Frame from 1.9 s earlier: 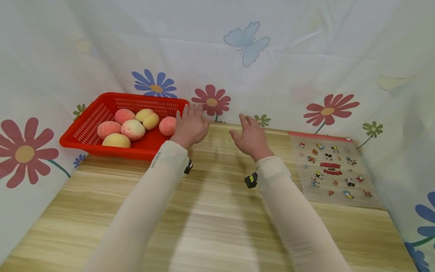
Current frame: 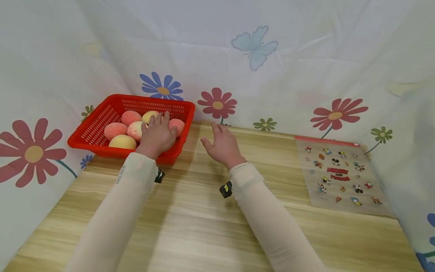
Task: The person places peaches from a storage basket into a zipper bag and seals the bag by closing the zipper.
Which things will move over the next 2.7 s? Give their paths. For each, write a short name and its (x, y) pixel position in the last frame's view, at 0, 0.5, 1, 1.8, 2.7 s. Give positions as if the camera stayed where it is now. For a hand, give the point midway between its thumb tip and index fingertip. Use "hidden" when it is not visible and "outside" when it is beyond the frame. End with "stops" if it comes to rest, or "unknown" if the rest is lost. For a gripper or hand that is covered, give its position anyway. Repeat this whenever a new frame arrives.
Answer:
left hand: (169, 121) (162, 123) (149, 124) (131, 128) (108, 129)
right hand: (204, 131) (197, 130) (190, 132) (185, 133) (176, 133)

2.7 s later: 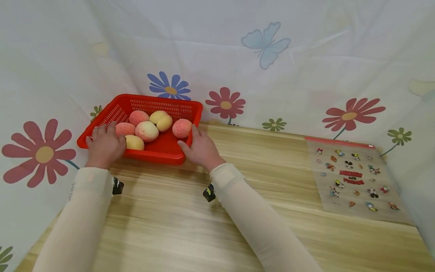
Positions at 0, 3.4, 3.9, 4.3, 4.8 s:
red plastic basket of peaches: (141, 129) (163, 136) (170, 137) (174, 138) (180, 139)
right hand: (183, 134) (203, 143) (209, 145) (214, 146) (221, 146)

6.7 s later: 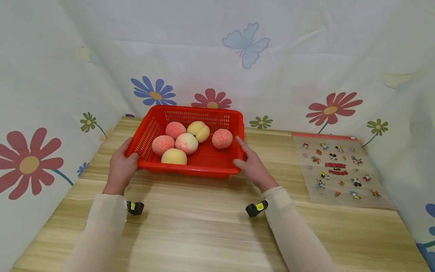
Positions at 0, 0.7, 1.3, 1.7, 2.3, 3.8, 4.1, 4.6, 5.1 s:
red plastic basket of peaches: (188, 142) (193, 142) (199, 142) (203, 141) (208, 141) (220, 141) stops
left hand: (130, 144) (137, 144) (142, 144) (147, 144) (152, 144) (165, 143) (166, 143) (167, 143) (168, 138)
right hand: (230, 147) (237, 148) (243, 148) (247, 149) (251, 149) (263, 148) (264, 148) (264, 148) (269, 146)

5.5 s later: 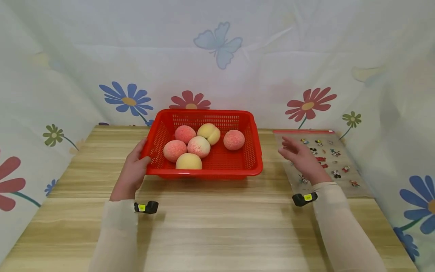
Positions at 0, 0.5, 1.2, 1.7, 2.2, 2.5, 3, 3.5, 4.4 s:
right hand: (274, 142) (296, 148) (304, 162) (303, 164) (301, 166) (300, 167) (301, 166) (299, 162) (296, 165)

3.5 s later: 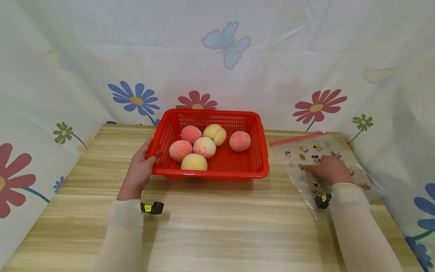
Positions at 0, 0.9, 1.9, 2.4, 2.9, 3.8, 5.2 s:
right hand: (306, 165) (303, 168) (300, 163) (298, 165) stops

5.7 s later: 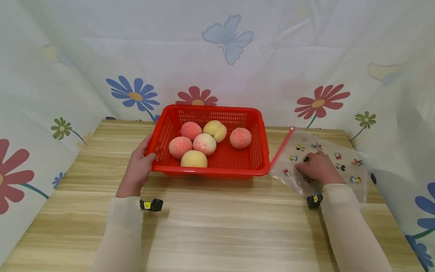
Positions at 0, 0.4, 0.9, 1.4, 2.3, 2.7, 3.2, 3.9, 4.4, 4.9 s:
clear cartoon-print zipper bag: (319, 165) (319, 165) (319, 165) (318, 163) (318, 160) stops
right hand: (295, 162) (295, 161) (290, 163) (289, 162) (289, 161) (287, 163) (288, 161) (278, 153) (268, 155) (269, 156)

